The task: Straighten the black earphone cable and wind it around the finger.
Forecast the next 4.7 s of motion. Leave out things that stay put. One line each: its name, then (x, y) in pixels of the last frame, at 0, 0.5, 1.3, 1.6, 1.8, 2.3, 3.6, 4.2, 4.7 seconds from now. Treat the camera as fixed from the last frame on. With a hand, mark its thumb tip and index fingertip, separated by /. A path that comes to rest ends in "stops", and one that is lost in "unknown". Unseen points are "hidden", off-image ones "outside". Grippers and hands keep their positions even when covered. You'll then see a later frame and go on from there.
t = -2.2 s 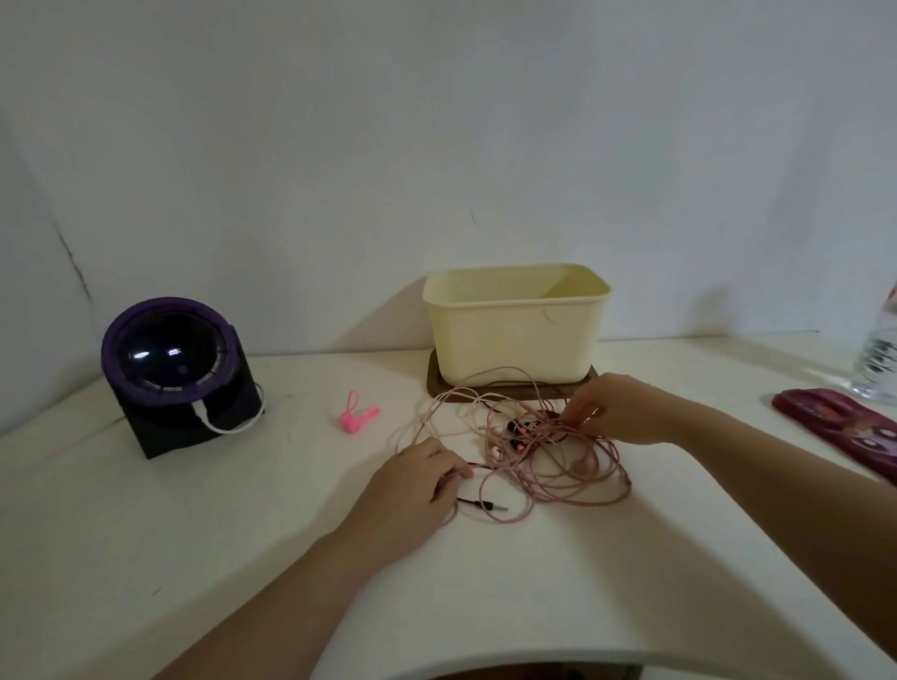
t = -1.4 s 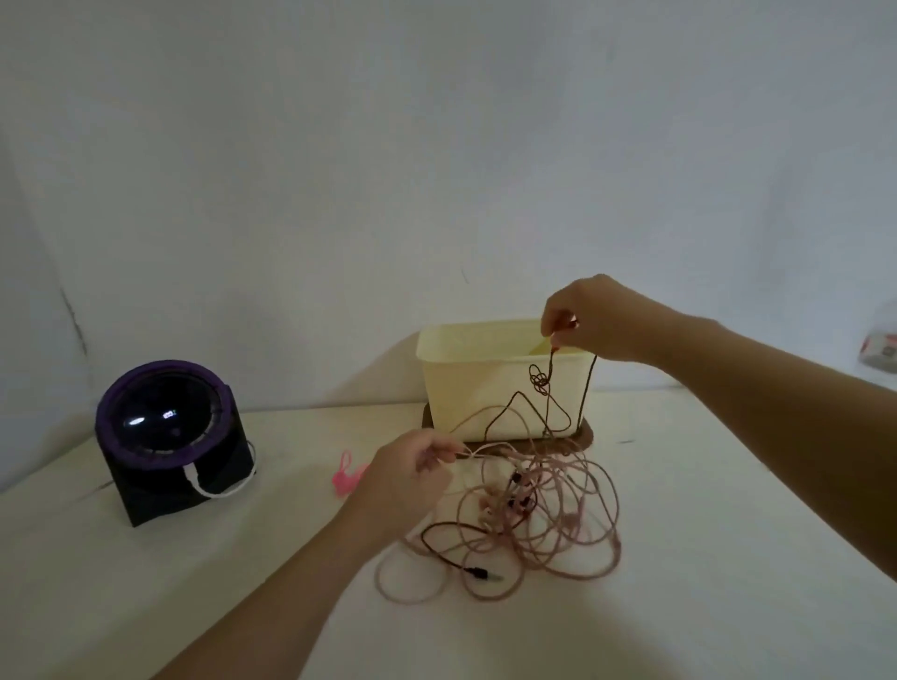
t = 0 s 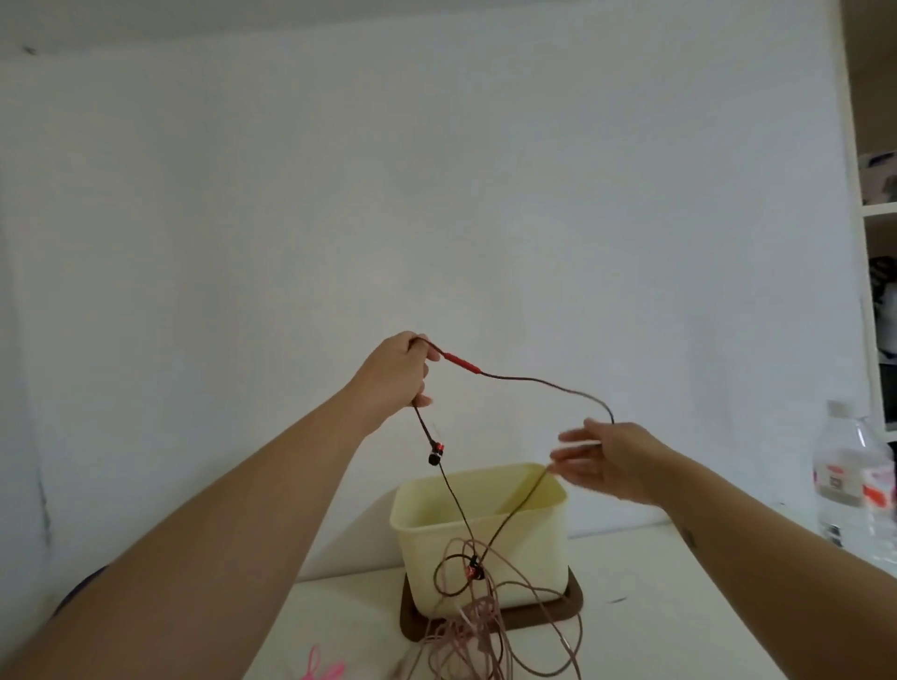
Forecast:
dark red and black earphones: (469, 381) (472, 438) (446, 495) (407, 508) (429, 500) (443, 477) (417, 515) (412, 529) (400, 543)
tangled pink earphones: (484, 620) (543, 615) (535, 633) (520, 657) stops
left hand: (418, 339)/(439, 356) (406, 353)/(430, 366) (414, 413)/(426, 428) (408, 436)/(416, 448) (419, 437)/(425, 444) (392, 442)/(418, 442) (408, 467)/(416, 454) (391, 504)/(408, 498) (392, 473)/(407, 497)
right hand: (584, 426)/(558, 446) (521, 396)/(557, 418) (537, 461)/(550, 481) (536, 557)/(510, 528) (405, 469)/(414, 467) (445, 447)/(446, 452) (454, 448)/(445, 457) (427, 466)/(440, 486) (440, 517)/(442, 526)

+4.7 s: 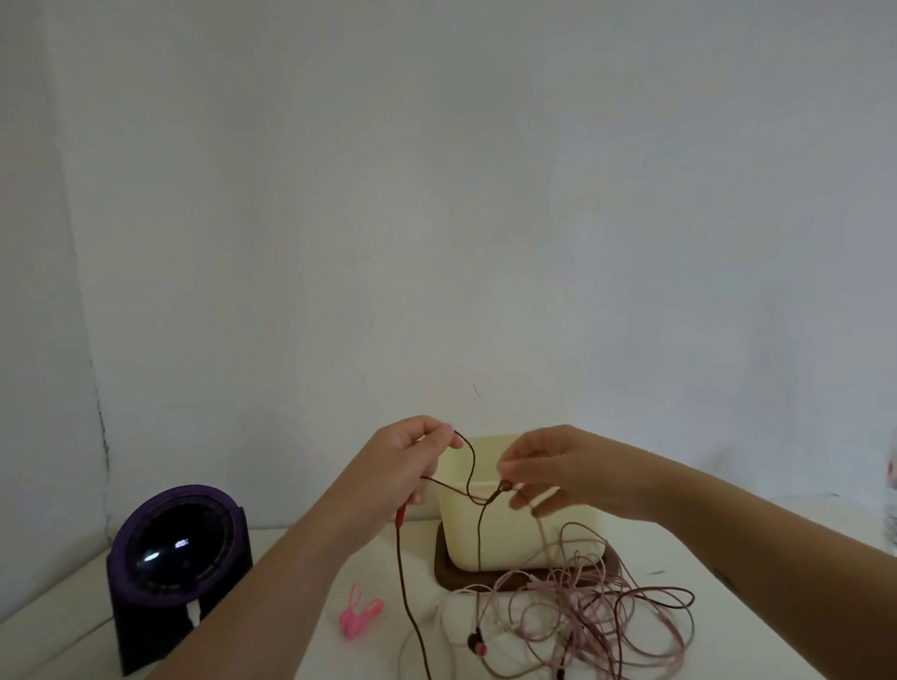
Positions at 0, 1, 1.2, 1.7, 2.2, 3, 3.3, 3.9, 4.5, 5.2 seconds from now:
dark red and black earphones: (455, 494) (472, 470) (459, 485) (457, 483) (422, 468) (467, 456) (480, 420) (434, 420) (505, 352) (490, 452)
tangled pink earphones: (575, 610) (575, 610) (575, 610) (575, 610) (575, 610) (575, 610) (575, 610) (575, 610) (667, 510) (662, 643)
left hand: (449, 424)/(464, 449) (434, 464)/(428, 491) (419, 451)/(394, 485) (419, 401)/(434, 460) (379, 369)/(404, 429) (481, 448)/(480, 419) (409, 419)/(416, 461) (338, 327)/(388, 327) (375, 349)/(413, 349) (393, 373)/(427, 371)
right hand: (497, 472)/(497, 481) (519, 422)/(515, 420) (502, 445)/(514, 481) (519, 518)/(519, 505) (546, 495)/(543, 510) (483, 457)/(471, 462) (551, 406)/(544, 415) (540, 552)/(565, 583) (577, 316)/(564, 348) (603, 475)/(598, 508)

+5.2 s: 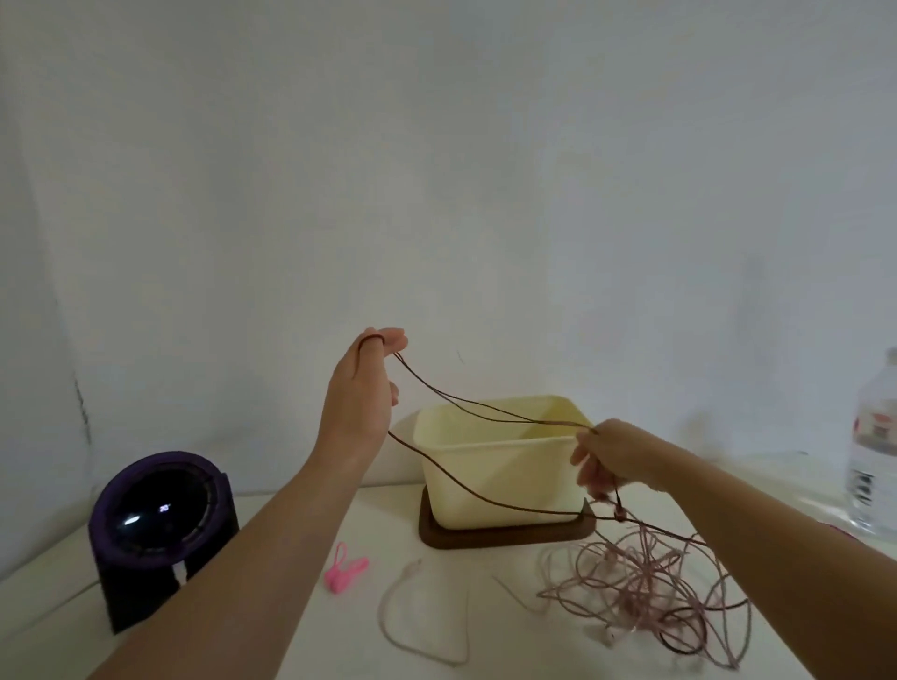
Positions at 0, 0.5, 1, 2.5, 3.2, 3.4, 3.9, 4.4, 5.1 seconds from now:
dark red and black earphones: (469, 414) (454, 374) (446, 415) (297, 459) (334, 457) (323, 464) (347, 432) (313, 495) (408, 388)
left hand: (370, 334)/(405, 332) (359, 322)/(396, 311) (335, 325)/(363, 307) (193, 342)/(238, 331) (278, 430)/(305, 411) (271, 409)/(286, 388) (316, 404)/(355, 417) (346, 365)/(353, 382) (305, 306)/(312, 329)
right hand: (582, 435)/(576, 466) (564, 353)/(539, 380) (567, 517)/(593, 530) (334, 440)/(339, 451) (354, 359)/(354, 383) (352, 348)/(341, 366) (343, 411)/(337, 443) (391, 419)/(375, 420) (443, 402)/(434, 412)

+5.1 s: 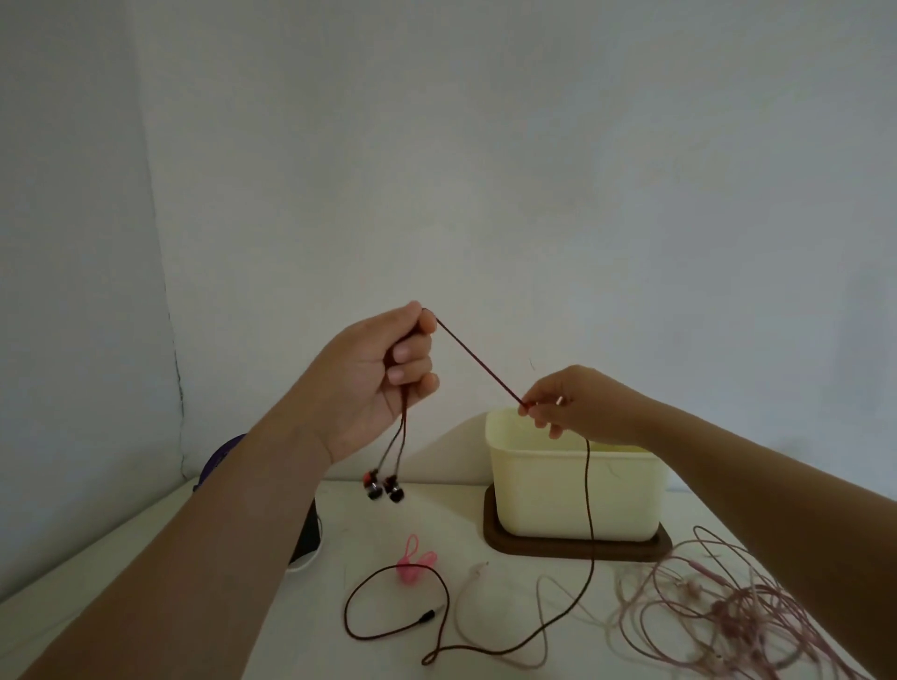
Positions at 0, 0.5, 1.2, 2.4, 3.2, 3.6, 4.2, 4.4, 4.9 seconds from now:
dark red and black earphones: (505, 390) (519, 419) (539, 423) (502, 453) (485, 441) (482, 455) (477, 449) (481, 459) (483, 466)
left hand: (422, 303)/(433, 325) (397, 304)/(406, 326) (463, 373)/(479, 404) (450, 409)/(464, 393) (466, 429)/(495, 397) (467, 456)/(509, 429) (467, 461)/(498, 425) (476, 462)/(509, 443) (491, 437)/(510, 444)
right hand: (529, 406)/(519, 416) (563, 462)/(561, 467) (488, 334)/(479, 366) (463, 412)/(476, 450) (479, 399)/(502, 423) (462, 406)/(486, 428) (471, 395)/(483, 416) (468, 410)/(479, 429) (485, 418)/(492, 439)

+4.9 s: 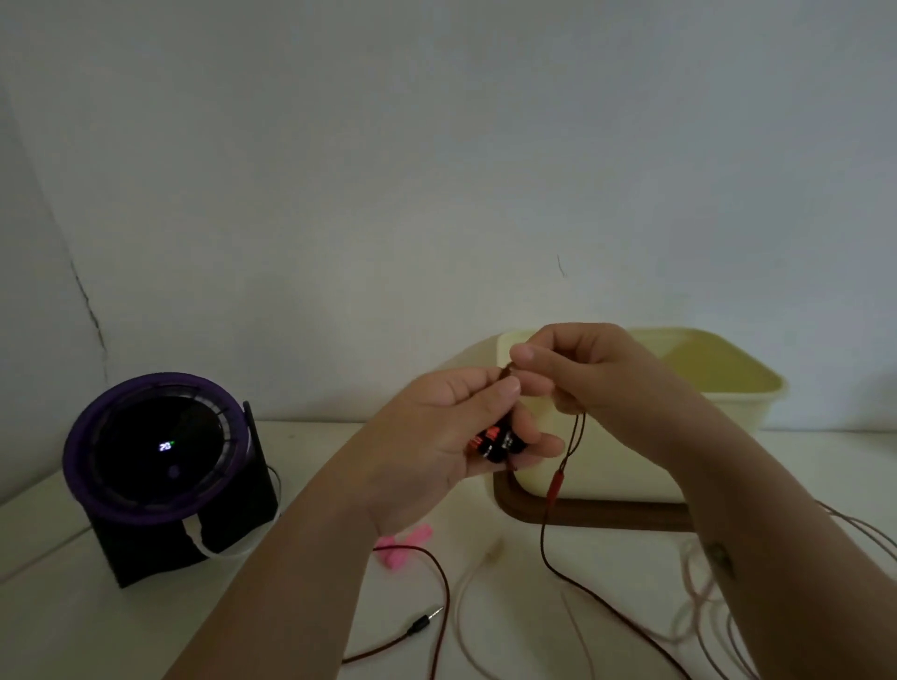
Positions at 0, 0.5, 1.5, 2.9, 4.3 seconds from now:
dark red and black earphones: (505, 432) (457, 388) (466, 419) (524, 466) (496, 431)
left hand: (518, 384)/(549, 393) (443, 353)/(467, 327) (460, 388)/(478, 373) (524, 464)/(568, 439) (486, 387)/(532, 404)
right hand: (508, 351)/(519, 386) (479, 417)/(467, 446) (494, 423)/(506, 431) (500, 414)/(520, 406) (514, 347)/(521, 391)

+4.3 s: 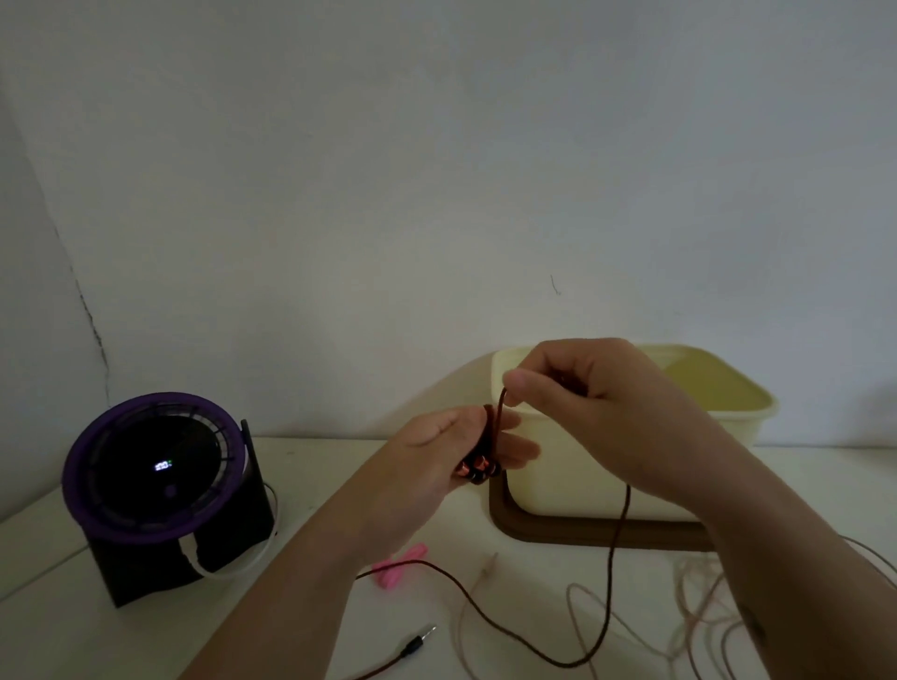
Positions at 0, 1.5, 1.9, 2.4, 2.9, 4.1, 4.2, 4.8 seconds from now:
dark red and black earphones: (485, 451) (519, 480) (444, 389) (479, 432) (503, 459) (485, 444) (463, 404) (493, 465)
left hand: (475, 407)/(522, 424) (522, 442)/(571, 455) (422, 358)/(466, 331) (481, 405)/(514, 417) (487, 413)/(550, 445) (477, 405)/(543, 414) (461, 367)/(511, 365) (486, 421)/(542, 447)
right hand: (500, 369)/(507, 412) (518, 344)/(520, 387) (469, 418)/(469, 456) (484, 407)/(497, 455) (525, 352)/(522, 394) (501, 379)/(519, 418) (487, 400)/(503, 441) (521, 355)/(513, 397)

